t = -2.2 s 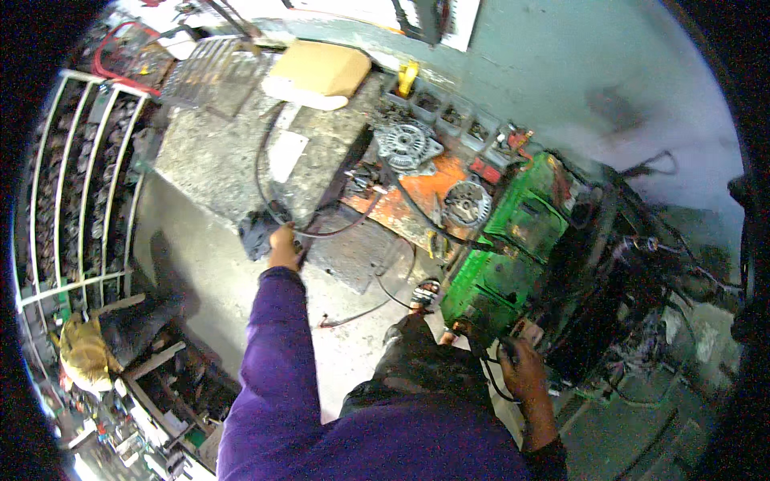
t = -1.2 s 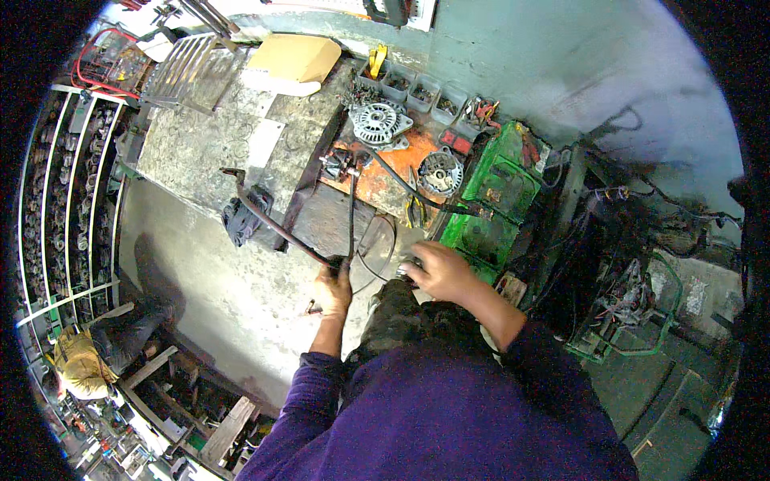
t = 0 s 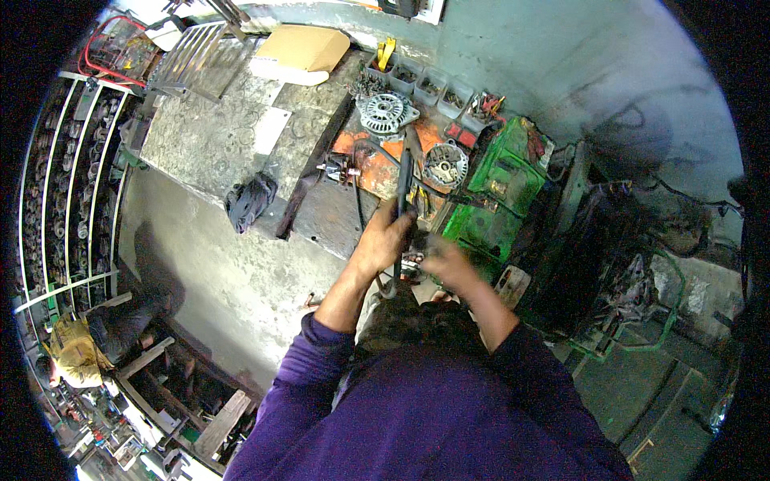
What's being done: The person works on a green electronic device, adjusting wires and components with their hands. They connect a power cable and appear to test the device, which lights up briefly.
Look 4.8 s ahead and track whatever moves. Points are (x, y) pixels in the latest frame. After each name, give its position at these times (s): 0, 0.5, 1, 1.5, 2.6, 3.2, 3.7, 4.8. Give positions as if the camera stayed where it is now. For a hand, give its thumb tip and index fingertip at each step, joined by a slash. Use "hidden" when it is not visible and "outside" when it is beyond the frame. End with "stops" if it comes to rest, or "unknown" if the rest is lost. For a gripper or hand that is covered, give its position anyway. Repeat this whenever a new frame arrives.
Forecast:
thick dark battery jumper cable: (362, 222) (358, 207) (360, 207) (351, 205) (314, 226) (334, 248) (342, 258) (366, 247)
small dark alternator rectifier part: (338, 167) (338, 167) (345, 170) (335, 184) (304, 240) (304, 243) (337, 154) (330, 141)
left hand: (413, 214)/(410, 212) (344, 208)/(337, 188) (330, 187)/(337, 156) (336, 205)/(319, 177) (311, 253)/(294, 230) (321, 249)/(298, 234) (345, 150)/(318, 144) (283, 215)/(296, 219)
right hand: (419, 260)/(413, 240) (467, 249)/(461, 231) (485, 276)/(472, 266) (491, 273)/(477, 259) (527, 293)/(512, 276) (478, 326)/(469, 316) (458, 345)/(457, 327) (444, 319)/(442, 300)

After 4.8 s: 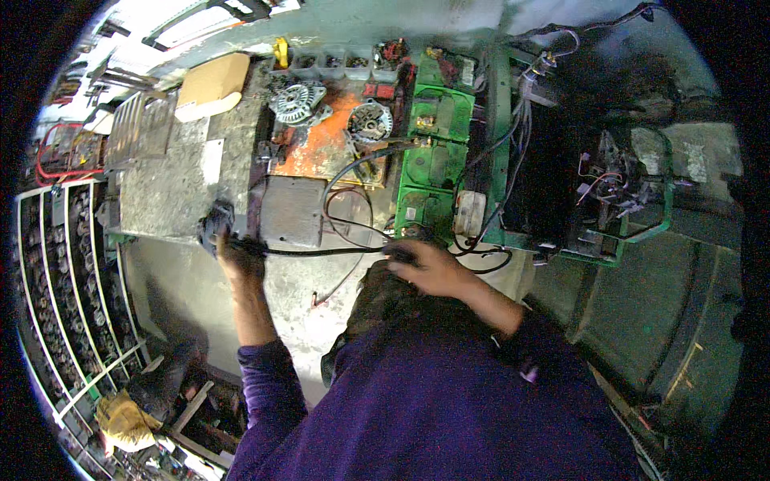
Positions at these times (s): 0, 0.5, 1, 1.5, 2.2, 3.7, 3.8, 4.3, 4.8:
thick dark battery jumper cable: (331, 228) (327, 285) (309, 246) stops
left hand: (223, 226)/(238, 225) (305, 61)/(294, 29) (387, 120)/(385, 118) (395, 123)/(393, 119) (400, 135)/(401, 118) unknown
right hand: (393, 267)/(390, 249) (551, 254)/(547, 240) (498, 336)/(499, 331) (478, 343)/(481, 339) (476, 336)/(480, 331) (548, 270)/(553, 261) (550, 278)/(556, 270) (544, 291)/(547, 285) (561, 276)/(563, 269)

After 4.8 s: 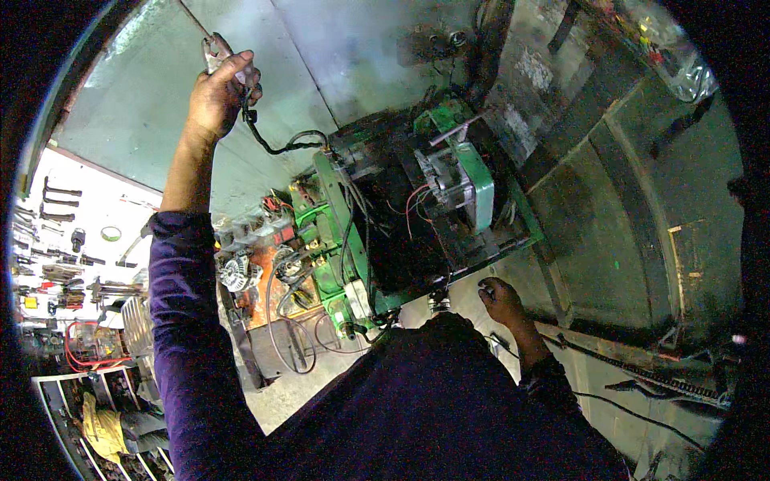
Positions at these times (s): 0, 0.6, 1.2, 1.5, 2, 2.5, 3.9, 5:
copper jaw clamp with black cable: (225, 60) (392, 172) (370, 159) (343, 236) (354, 248) (370, 242) (404, 189) (408, 185)
thin red alternator wires: (410, 202) (410, 202) (410, 202) (414, 203) (432, 214) (416, 204) (426, 215) (426, 215)
left hand: (243, 59)/(248, 65) (382, 190)/(384, 185) (369, 183)/(371, 166) (353, 243)/(346, 230) (359, 255)/(354, 238) (368, 249)/(368, 233) (376, 199)/(381, 197) (393, 192)/(391, 191)
right hand: (482, 291)/(483, 283) (483, 309)/(484, 301) (464, 291)/(464, 280) (409, 223)/(412, 215) (446, 211)/(434, 211) (463, 220)/(451, 215) (497, 297)/(494, 288) (499, 290)/(497, 282)

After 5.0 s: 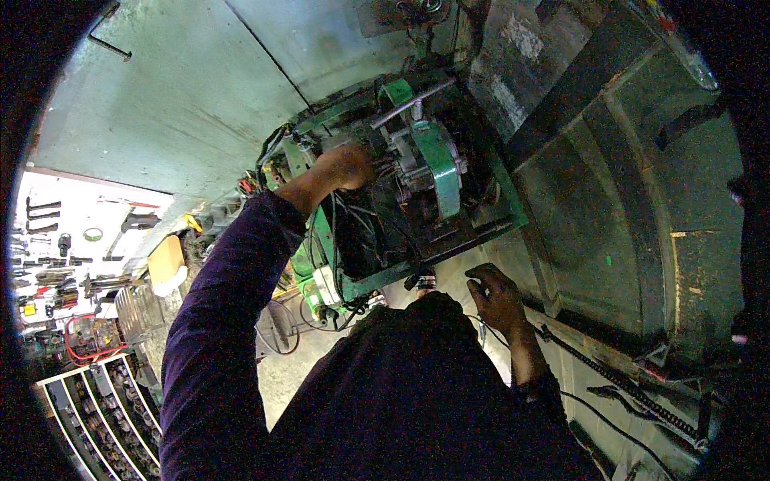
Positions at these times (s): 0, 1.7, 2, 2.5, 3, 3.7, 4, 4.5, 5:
black battery power lead: (312, 234) (312, 234) (312, 234) (312, 234) (312, 234) (312, 234) (312, 234) (312, 234) (320, 252)
left hand: (360, 173)/(360, 172) (304, 348)/(297, 340) (321, 296)/(325, 289) (305, 274)/(314, 269) (343, 293)/(347, 289) (320, 323)/(322, 321) (319, 315)/(316, 314) (294, 335)/(303, 327) (298, 338)/(305, 333)
right hand: (472, 283)/(470, 273) (385, 280)/(389, 261) (363, 278)/(365, 261) (395, 289)/(400, 274) (396, 298)/(402, 281) (395, 303)/(396, 289) (375, 321)/(366, 308) (355, 329)/(355, 318) (307, 265)/(318, 266)

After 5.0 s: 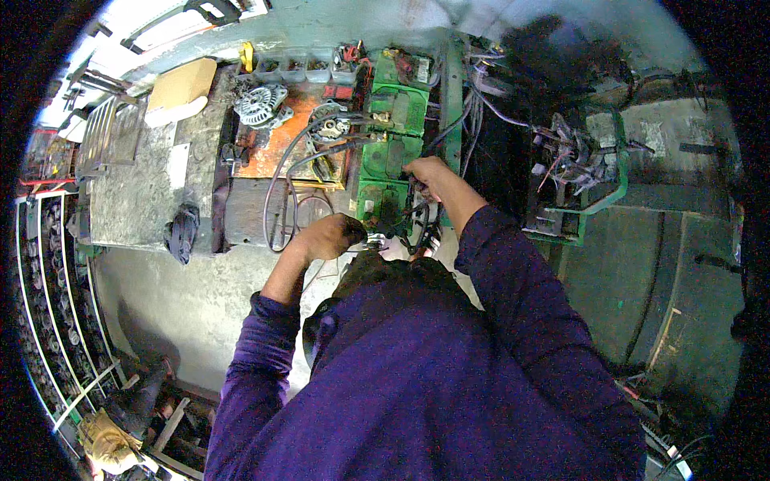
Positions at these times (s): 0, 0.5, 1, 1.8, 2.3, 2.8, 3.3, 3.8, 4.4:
black battery power lead: (419, 162) (451, 155) (455, 184) (424, 112) (461, 137) (457, 167) (468, 161) (474, 165) (455, 157)
thin black test lamp lead: (503, 225) (503, 225) (503, 225) (503, 225) (503, 225) (516, 225) (509, 231) (542, 198) (545, 214)
left hand: (354, 240)/(360, 237) (403, 191)/(397, 174) (453, 200)/(453, 189) (402, 118)/(411, 121) (432, 154)/(446, 156) (443, 216)/(450, 215) (458, 216)/(464, 217) (483, 214)/(490, 221) (463, 201)/(473, 207)
right hand: (400, 166)/(409, 174) (468, 125)/(445, 127) (473, 175)/(452, 170) (517, 295)/(511, 290) (483, 245)/(493, 199) (548, 236)/(535, 236) (553, 235)/(542, 231) (559, 201)/(562, 198) (565, 217)/(564, 212)

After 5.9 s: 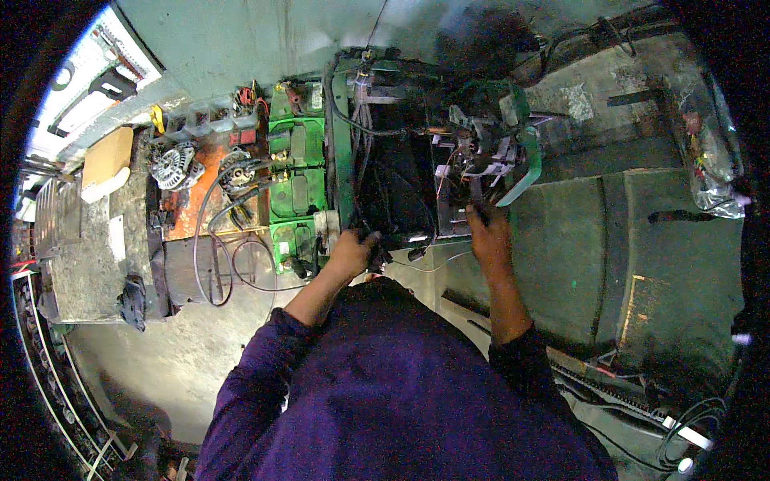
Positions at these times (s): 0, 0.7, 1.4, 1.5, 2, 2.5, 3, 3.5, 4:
black battery power lead: (355, 210) (356, 189) (354, 181) (355, 176) (350, 173) (351, 169) (337, 194) (333, 189) (333, 187)
thin black test lamp lead: (478, 210) (463, 209) (436, 204) (430, 204) (429, 204) (433, 211) (426, 210) (437, 201) (425, 199)
left hand: (378, 236)/(371, 228) (375, 197)/(365, 193) (422, 198)/(425, 194) (422, 200)/(427, 195) (417, 197)/(419, 196) (416, 186)/(420, 185) (425, 215)/(429, 214) (422, 198)/(415, 197) (420, 198)/(414, 191)
right hand: (470, 209)/(475, 205) (456, 212)/(463, 203) (438, 206)/(439, 199) (434, 206)/(436, 198) (431, 207)/(433, 199) (432, 214)/(435, 206) (427, 209)/(425, 205) (437, 201)/(436, 193) (428, 198)/(426, 195)

